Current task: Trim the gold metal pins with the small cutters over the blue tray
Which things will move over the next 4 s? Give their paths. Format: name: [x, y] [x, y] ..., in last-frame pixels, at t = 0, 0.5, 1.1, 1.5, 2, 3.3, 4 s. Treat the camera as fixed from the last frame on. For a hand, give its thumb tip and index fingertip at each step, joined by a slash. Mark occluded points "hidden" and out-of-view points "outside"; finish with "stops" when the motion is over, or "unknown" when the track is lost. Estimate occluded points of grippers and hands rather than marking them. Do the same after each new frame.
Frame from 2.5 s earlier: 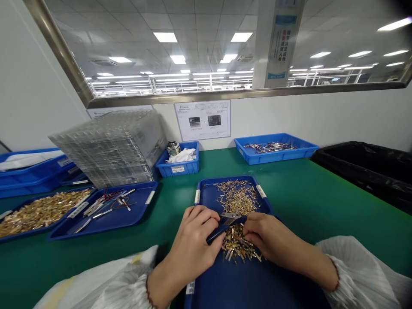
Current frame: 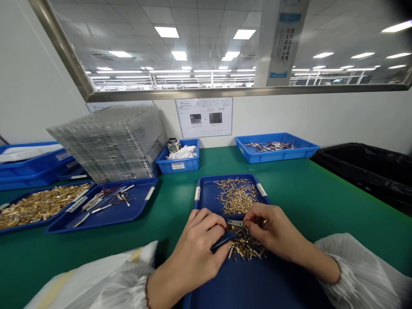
right hand: [251, 224]/[248, 230] [253, 226]/[252, 231] [251, 222]/[250, 229] [250, 241]/[244, 248] [253, 217]/[241, 222] [252, 222]/[252, 228] [251, 217]/[249, 223]

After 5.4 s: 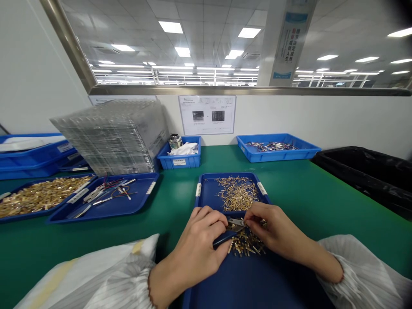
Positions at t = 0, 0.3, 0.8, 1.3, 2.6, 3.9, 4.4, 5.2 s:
small blue-handled cutters: [229, 231] [229, 230] [229, 228] [230, 236] [227, 229] [230, 229] [230, 236] [219, 217]
left hand: [231, 238]/[229, 239] [230, 238]/[229, 238] [232, 237]/[231, 237] [233, 245]/[230, 248] [228, 237]/[225, 239] [231, 237]/[231, 238] [233, 244]/[230, 246] [220, 222]/[218, 225]
right hand: [253, 221]/[249, 228] [252, 221]/[249, 228] [254, 217]/[257, 225] [256, 231]/[254, 237] [250, 218]/[246, 226] [253, 218]/[254, 225] [256, 229]/[253, 234] [245, 245]/[228, 245]

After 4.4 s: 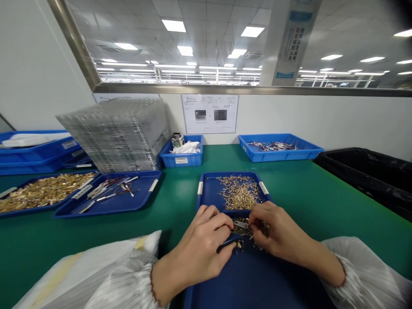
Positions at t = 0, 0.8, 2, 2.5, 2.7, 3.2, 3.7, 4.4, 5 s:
small blue-handled cutters: [232, 233] [221, 215] [229, 227] [230, 230] [230, 228] [230, 228] [233, 228] [233, 234] [231, 228]
gold metal pin: hidden hidden [247, 216] [246, 219] [246, 220] [247, 220] [252, 220] [251, 228] hidden
left hand: [235, 242]/[232, 244] [223, 220]/[221, 223] [230, 234]/[227, 235] [233, 238]/[231, 240] [232, 235]/[231, 236] [233, 235]/[231, 237] [235, 235]/[233, 238] [234, 243]/[230, 245] [232, 235]/[229, 236]
right hand: [258, 228]/[255, 232] [247, 243]/[231, 242] [254, 215]/[247, 222] [253, 220]/[239, 212] [252, 219]/[248, 223] [255, 221]/[251, 228] [260, 222]/[260, 229] [262, 231]/[258, 235] [257, 212]/[255, 215]

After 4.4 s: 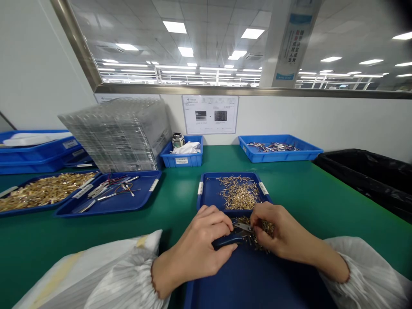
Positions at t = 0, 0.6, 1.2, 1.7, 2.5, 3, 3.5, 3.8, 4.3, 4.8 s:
small blue-handled cutters: [232, 233] [231, 227] [226, 222] [230, 231] [232, 227] [232, 234] [232, 230] [225, 221] [230, 231] [230, 229]
gold metal pin: hidden hidden [245, 222] [246, 225] [252, 217] [250, 226] [250, 218] hidden hidden hidden
left hand: [234, 243]/[230, 245] [232, 235]/[229, 235] [227, 230]/[223, 233] [232, 240]/[229, 240] [235, 234]/[234, 236] [235, 242]/[232, 243] [235, 238]/[231, 238] [227, 227]/[226, 229] [233, 240]/[230, 241] [231, 237]/[228, 241]
right hand: [262, 231]/[258, 235] [257, 212]/[254, 215] [252, 222]/[248, 230] [255, 225]/[250, 231] [259, 219]/[259, 225] [258, 228]/[256, 233] [258, 214]/[254, 217] [253, 224]/[252, 227] stops

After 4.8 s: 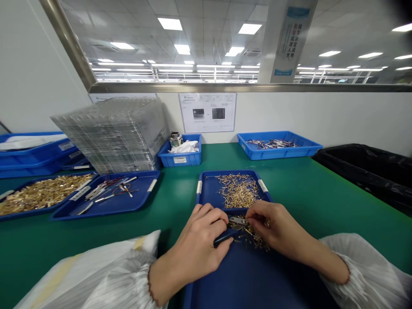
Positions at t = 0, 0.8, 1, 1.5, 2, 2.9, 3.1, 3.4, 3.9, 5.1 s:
gold metal pin: [246, 221] [250, 225] [250, 227] [257, 192] hidden hidden hidden hidden hidden hidden
gold metal pin: hidden hidden hidden hidden [246, 221] [250, 218] [254, 215] [251, 225] [249, 226] hidden
right hand: [254, 219]/[250, 226] [259, 229]/[256, 234] [258, 229]/[258, 235] [262, 203]/[255, 199] [252, 221]/[250, 229] [258, 220]/[257, 227] [256, 213]/[260, 222] [259, 227]/[256, 231] [254, 228]/[256, 234] [251, 216]/[246, 223]

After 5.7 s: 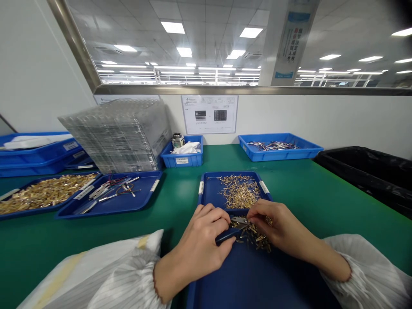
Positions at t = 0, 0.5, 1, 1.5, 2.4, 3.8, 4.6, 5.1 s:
small blue-handled cutters: [231, 227] [232, 225] [233, 233] [231, 226] [226, 220] [231, 228] [231, 225] [235, 232]
left hand: [233, 236]/[230, 239] [236, 233]/[234, 234] [235, 243]/[232, 245] [233, 234]/[230, 235] [227, 228]/[225, 230] [232, 236]/[230, 237] [234, 233]/[232, 236] [237, 242]/[233, 246]
right hand: [254, 218]/[250, 225] [257, 214]/[259, 222] [259, 230]/[257, 234] [259, 208]/[255, 209] [256, 224]/[257, 232] [253, 218]/[251, 226] [256, 216]/[256, 222] [257, 226]/[257, 231]

